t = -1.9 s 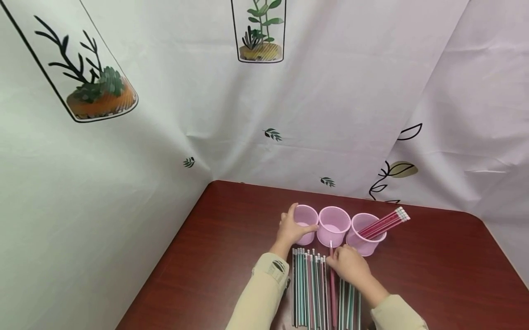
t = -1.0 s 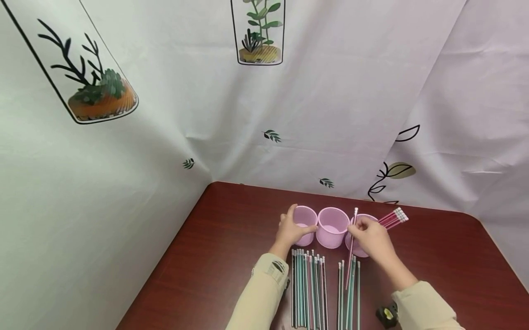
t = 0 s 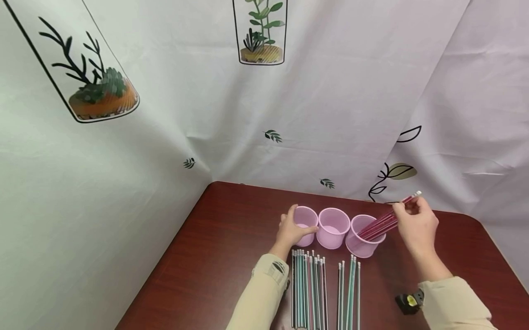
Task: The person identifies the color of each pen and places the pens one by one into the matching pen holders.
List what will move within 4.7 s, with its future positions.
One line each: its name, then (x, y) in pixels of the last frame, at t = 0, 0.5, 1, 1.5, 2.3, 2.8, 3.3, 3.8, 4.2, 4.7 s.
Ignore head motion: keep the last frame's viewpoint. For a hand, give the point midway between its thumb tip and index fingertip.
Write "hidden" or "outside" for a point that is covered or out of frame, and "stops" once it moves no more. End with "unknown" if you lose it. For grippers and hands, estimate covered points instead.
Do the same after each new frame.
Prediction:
red striped pencil: (390, 215) (391, 229) (386, 230) (387, 230) (387, 230) (387, 230) (387, 230) (387, 230) (387, 230) hidden
red striped pencil: (322, 293) (322, 293) (322, 293) (322, 293) (322, 293) (325, 294) (326, 293) (332, 285) (334, 271) (356, 227)
right hand: (402, 205) (403, 223) (396, 230) (398, 230) (324, 281) (323, 278) (324, 275) (328, 265) (333, 249) (361, 214)

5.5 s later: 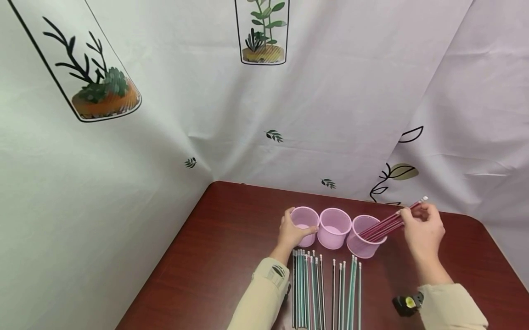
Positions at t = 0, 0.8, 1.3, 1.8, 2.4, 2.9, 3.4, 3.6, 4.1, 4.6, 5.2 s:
red striped pencil: (395, 219) (390, 230) (388, 227) (389, 226) (389, 226) (389, 226) (389, 226) (389, 226) hidden hidden hidden
red striped pencil: (312, 292) (312, 292) (312, 292) (312, 292) (312, 292) (314, 289) (313, 286) (315, 283) (321, 272) (337, 246) (378, 217)
teal striped pencil: hidden hidden hidden (315, 293) (315, 299) (317, 305) (319, 295) stops
right hand: (411, 211) (400, 227) (397, 225) (373, 229) (309, 283) (312, 280) (313, 279) (316, 274) (322, 264) (335, 242) (382, 216)

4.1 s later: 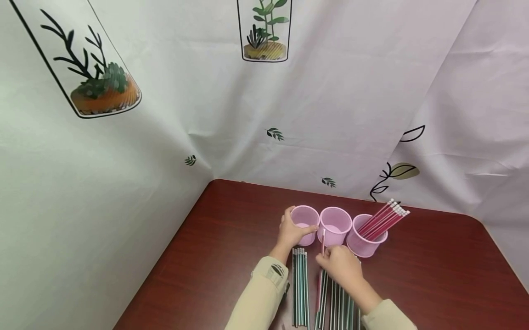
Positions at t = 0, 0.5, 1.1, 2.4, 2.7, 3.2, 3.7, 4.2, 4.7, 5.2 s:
red striped pencil: (321, 271) (337, 245) (379, 216) (387, 227) (387, 227) hidden hidden hidden hidden hidden
teal striped pencil: (360, 313) (360, 313) (360, 313) (360, 313) (360, 313) (362, 296) (365, 295) (368, 280) (369, 229) (353, 214)
right hand: (322, 263) (335, 242) (383, 216) (391, 234) (392, 236) (363, 276) (363, 276) (371, 254) (383, 212) (369, 205)

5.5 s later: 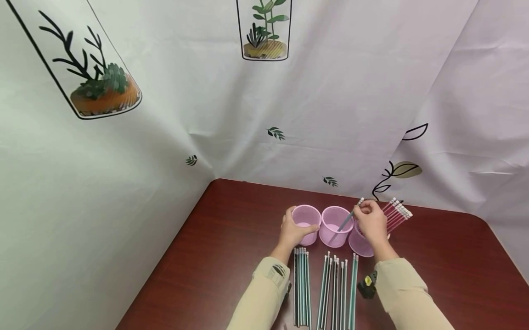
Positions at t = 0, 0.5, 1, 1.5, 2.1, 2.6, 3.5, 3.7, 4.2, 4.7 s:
teal striped pencil: (355, 292) (355, 292) (355, 292) (355, 292) (357, 292) (361, 289) (367, 240) (366, 228) (369, 205) (351, 211)
right hand: (358, 207) (359, 208) (363, 244) (358, 270) (358, 272) (357, 268) (374, 217) (376, 208) (381, 189) (361, 199)

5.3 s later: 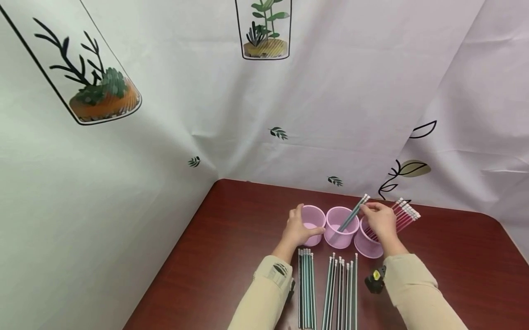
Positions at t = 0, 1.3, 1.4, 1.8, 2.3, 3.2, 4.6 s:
teal striped pencil: (356, 291) (357, 294) (357, 294) (361, 294) (361, 288) (368, 203) (356, 216)
right hand: (365, 206) (358, 274) (358, 275) (359, 273) (361, 267) (380, 192) (364, 211)

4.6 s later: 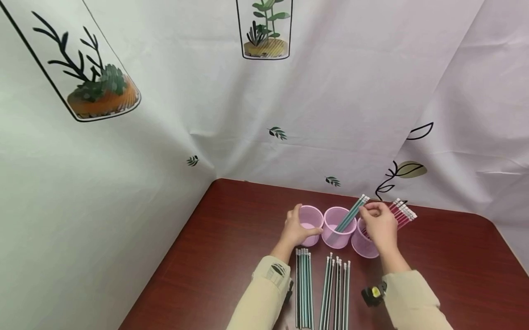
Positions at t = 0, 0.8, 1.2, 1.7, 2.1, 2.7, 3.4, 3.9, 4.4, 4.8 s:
teal striped pencil: (349, 295) (349, 295) (350, 297) (356, 292) (359, 282) (370, 204) (356, 214) stops
right hand: (362, 211) (351, 273) (351, 274) (357, 265) (358, 246) (383, 184) (370, 199) (365, 204) (363, 210) (329, 263)

